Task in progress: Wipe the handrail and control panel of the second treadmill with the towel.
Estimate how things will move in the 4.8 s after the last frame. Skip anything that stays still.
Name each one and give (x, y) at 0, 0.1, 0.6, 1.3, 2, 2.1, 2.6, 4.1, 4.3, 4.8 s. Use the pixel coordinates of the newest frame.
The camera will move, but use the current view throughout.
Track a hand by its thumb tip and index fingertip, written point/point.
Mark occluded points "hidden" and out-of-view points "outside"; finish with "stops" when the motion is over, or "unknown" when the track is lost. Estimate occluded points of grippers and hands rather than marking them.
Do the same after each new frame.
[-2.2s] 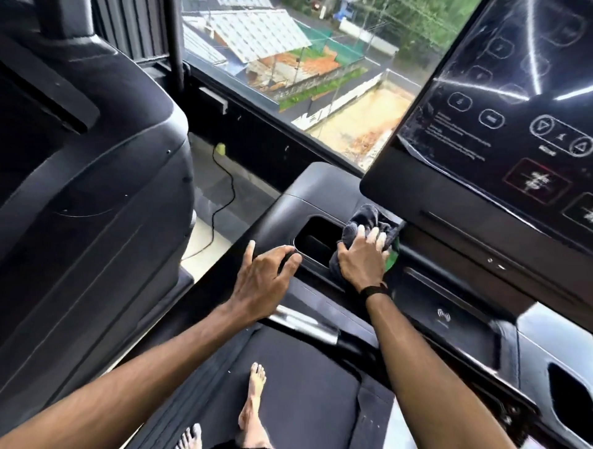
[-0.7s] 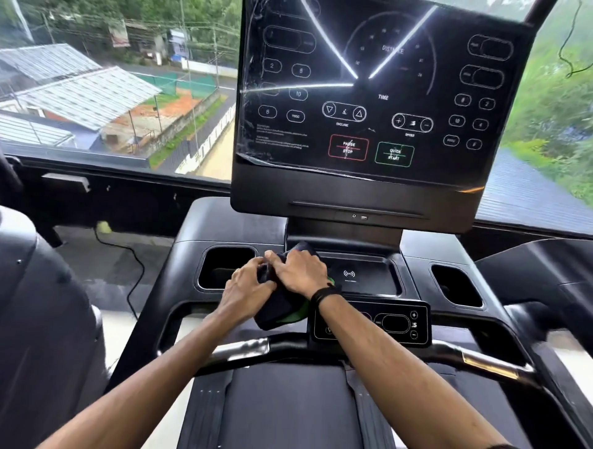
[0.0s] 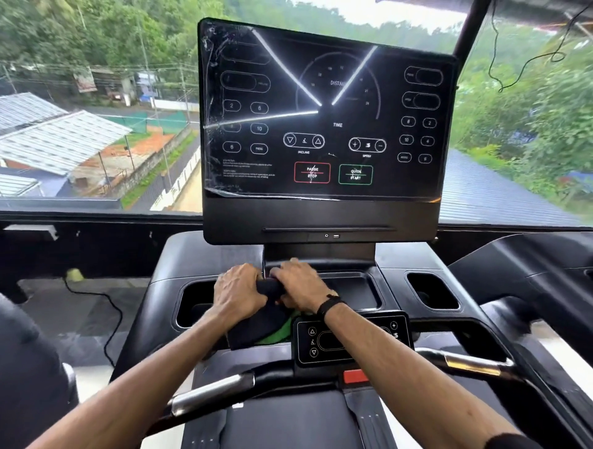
dark navy and green towel: (265, 314) (271, 291) (312, 246) (422, 313) (531, 368) (562, 391) outside outside hidden outside
left hand: (262, 289)/(258, 284) (264, 273)/(264, 266) (310, 228)/(296, 219) (421, 294)/(391, 290) (522, 342)/(485, 335) (551, 364)/(512, 353) outside outside outside outside
right hand: (278, 296)/(276, 274) (282, 280)/(291, 264) (346, 234)/(354, 219) (465, 305)/(471, 291) (581, 361)/(582, 343) outside outside unknown

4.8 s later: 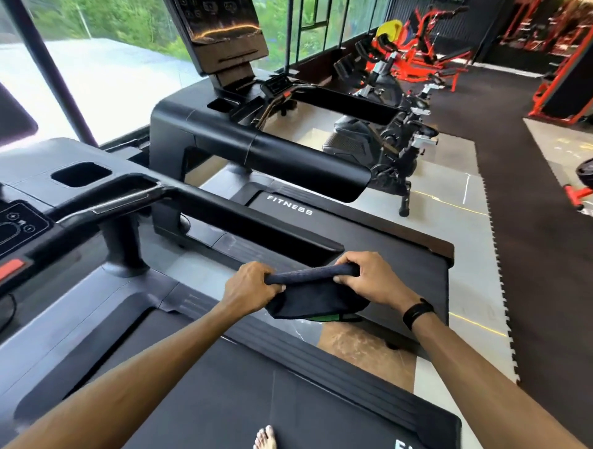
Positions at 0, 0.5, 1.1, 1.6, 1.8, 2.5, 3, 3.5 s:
dark navy and green towel: (313, 293) (319, 246) (325, 238) (316, 244) (315, 245) (320, 250) (288, 251) (240, 228)
left hand: (282, 281)/(275, 281) (286, 238)/(273, 243) (306, 231)/(291, 246) (296, 239)/(283, 251) (293, 240)/(281, 252) (301, 353)/(291, 354) (268, 246)/(272, 250) (232, 222)/(221, 228)
right hand: (335, 279)/(337, 272) (337, 235)/(336, 226) (318, 222)/(312, 221) (263, 234)/(250, 212) (259, 235)/(248, 210) (259, 220)/(250, 209) (263, 212)/(251, 209) (262, 214)/(249, 208)

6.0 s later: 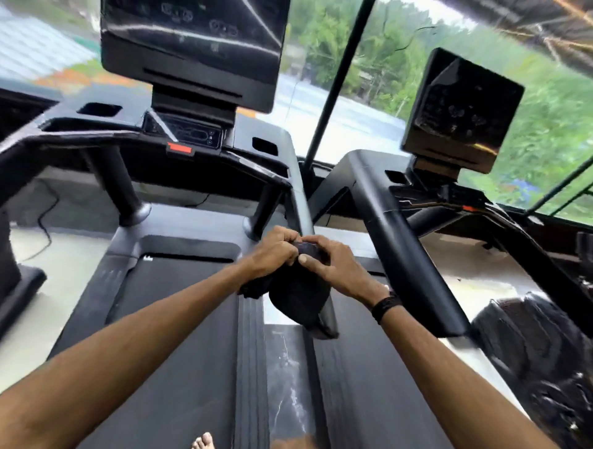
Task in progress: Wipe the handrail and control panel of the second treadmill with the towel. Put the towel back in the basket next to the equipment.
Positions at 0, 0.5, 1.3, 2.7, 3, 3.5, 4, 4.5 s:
dark navy and green towel: (296, 284) (422, 313) hidden hidden hidden hidden hidden hidden
left hand: (298, 262)/(301, 262) (421, 263)/(418, 259) unknown
right hand: (301, 260)/(301, 249) (437, 262)/(460, 266) unknown

